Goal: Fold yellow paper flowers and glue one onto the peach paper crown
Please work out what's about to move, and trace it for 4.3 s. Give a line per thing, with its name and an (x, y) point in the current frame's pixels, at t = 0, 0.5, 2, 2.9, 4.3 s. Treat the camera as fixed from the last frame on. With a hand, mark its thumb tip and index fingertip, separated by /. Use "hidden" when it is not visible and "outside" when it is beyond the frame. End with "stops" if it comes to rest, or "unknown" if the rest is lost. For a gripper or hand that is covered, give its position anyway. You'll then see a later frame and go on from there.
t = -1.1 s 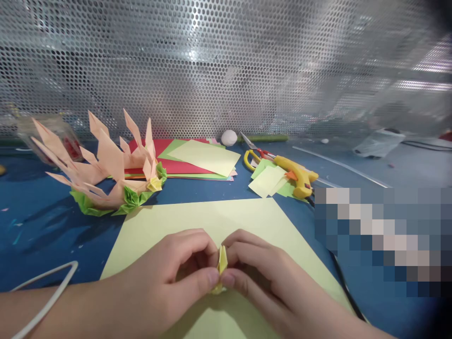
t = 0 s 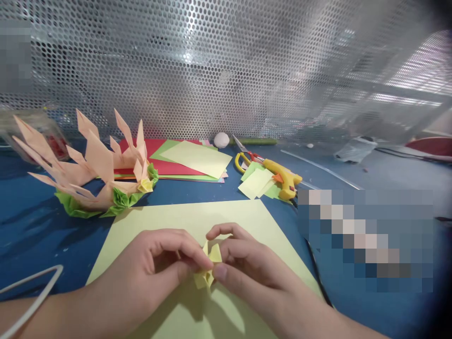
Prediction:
left hand: (200, 261)/(210, 279) (204, 282)/(209, 274) (208, 270)/(201, 259) (212, 271)/(202, 268) (217, 276)/(233, 261)
right hand: (209, 263)/(228, 287) (207, 263)/(222, 287) (217, 283)/(218, 270) (230, 270)/(211, 279) (224, 272)/(202, 277)

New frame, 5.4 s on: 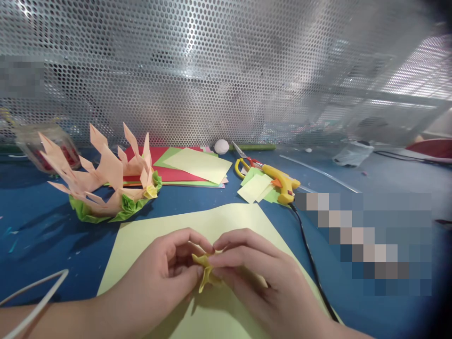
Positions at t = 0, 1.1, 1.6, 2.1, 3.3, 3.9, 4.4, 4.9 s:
folded yellow paper flower: (206, 270) (204, 283) (205, 291) (204, 270) (205, 275) (206, 267) stops
left hand: (211, 270)/(213, 262) (202, 280)/(212, 251) (214, 283)/(214, 263) (216, 265)/(202, 253) (213, 275)/(202, 265) (202, 274)/(193, 272) (210, 272)/(211, 250) (204, 283)/(213, 252)
right hand: (220, 263)/(206, 270) (219, 281)/(204, 280) (227, 277)/(201, 282) (217, 275)/(213, 279) (220, 283)/(207, 277) (228, 264)/(219, 279) (216, 273)/(203, 278) (217, 287)/(198, 292)

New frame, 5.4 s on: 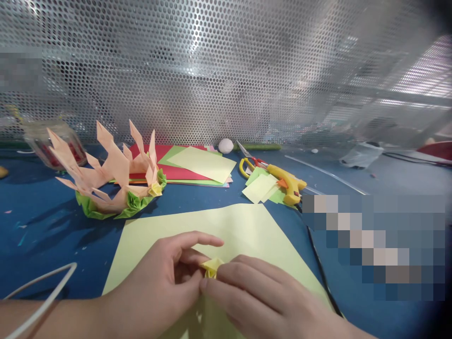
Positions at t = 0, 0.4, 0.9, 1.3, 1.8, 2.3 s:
folded yellow paper flower: (211, 268) (213, 270) (219, 251) (219, 253) (220, 270) (225, 301)
left hand: (210, 270)/(219, 247) (211, 267)/(220, 244) (217, 255)/(220, 243) (213, 261)/(211, 242) (214, 278)/(222, 253) (222, 294)/(235, 282)
right hand: (223, 291)/(207, 299) (233, 287)/(217, 302) (236, 262)/(236, 276) (220, 259)/(228, 265) (217, 276)/(231, 282) (214, 307)/(227, 303)

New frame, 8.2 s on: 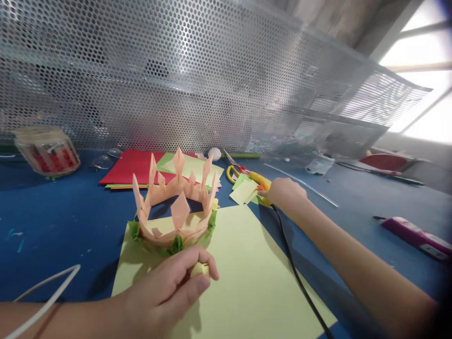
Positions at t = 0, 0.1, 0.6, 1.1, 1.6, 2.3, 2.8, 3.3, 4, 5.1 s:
folded yellow paper flower: (201, 271) (198, 271) (202, 295) (202, 284) (199, 274) (200, 277) (201, 272) stops
yellow hot glue gun: (262, 183) (262, 181) (260, 182) (271, 169) (270, 186) (251, 228) (253, 231) stops
left hand: (213, 270)/(210, 284) (213, 271)/(208, 287) (222, 312)/(214, 322) (214, 299)/(214, 304) (214, 289)/(207, 282) (213, 290)/(209, 280) (211, 288)/(207, 271) (210, 289)/(207, 272) (209, 290)/(208, 269) (214, 286)/(207, 271)
right hand: (265, 192)/(269, 188) (264, 193)/(267, 190) (259, 185)/(261, 181) (270, 171)/(271, 168) (260, 199)/(263, 204) (244, 234)/(248, 237) (248, 232)/(252, 238) (251, 229)/(256, 237) (249, 229)/(251, 233) (250, 229)/(247, 231)

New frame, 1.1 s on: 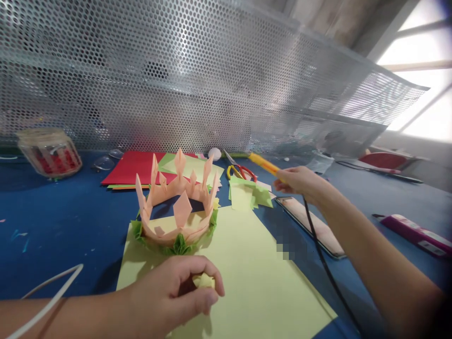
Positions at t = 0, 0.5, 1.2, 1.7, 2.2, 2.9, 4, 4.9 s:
folded yellow paper flower: (204, 282) (201, 271) stops
yellow hot glue gun: (271, 169) (270, 185) (252, 226) (254, 229) (256, 230) (258, 229) (257, 230) (265, 235)
left hand: (216, 295)/(216, 300) (216, 286)/(210, 280) (216, 288)/(211, 278) (214, 285)/(209, 269) (213, 286)/(209, 270) (212, 287)/(210, 267) (217, 283)/(209, 269) (222, 285)/(209, 271)
right hand: (270, 170)/(271, 167) (260, 198)/(264, 203) (245, 233)/(249, 235) (249, 230)/(253, 237) (252, 227)/(256, 236) (249, 227)/(252, 232) (251, 227)/(248, 229) (254, 225)/(251, 228)

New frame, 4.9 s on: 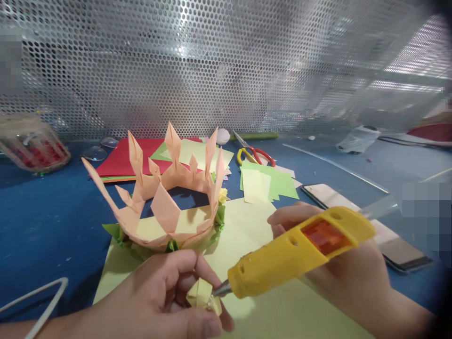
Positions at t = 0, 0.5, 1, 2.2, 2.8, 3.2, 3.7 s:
folded yellow paper flower: (203, 297) (204, 295) (203, 296) (206, 316) (206, 317) (207, 304) (212, 310)
yellow hot glue gun: (299, 252) (316, 257) (318, 266) (270, 254) (261, 249) (281, 207) (292, 160)
left hand: (230, 324)/(212, 293) (228, 322)/(212, 292) (223, 326)/(213, 291) outside/(193, 304) (224, 335)/(189, 309) (238, 326)/(194, 295) outside/(197, 298)
right hand: (276, 228)/(273, 234) (285, 232)/(282, 231) (279, 235)/(272, 237) (260, 244)/(264, 251) (265, 245)/(267, 257) (281, 223)/(291, 228) (283, 178)/(289, 178)

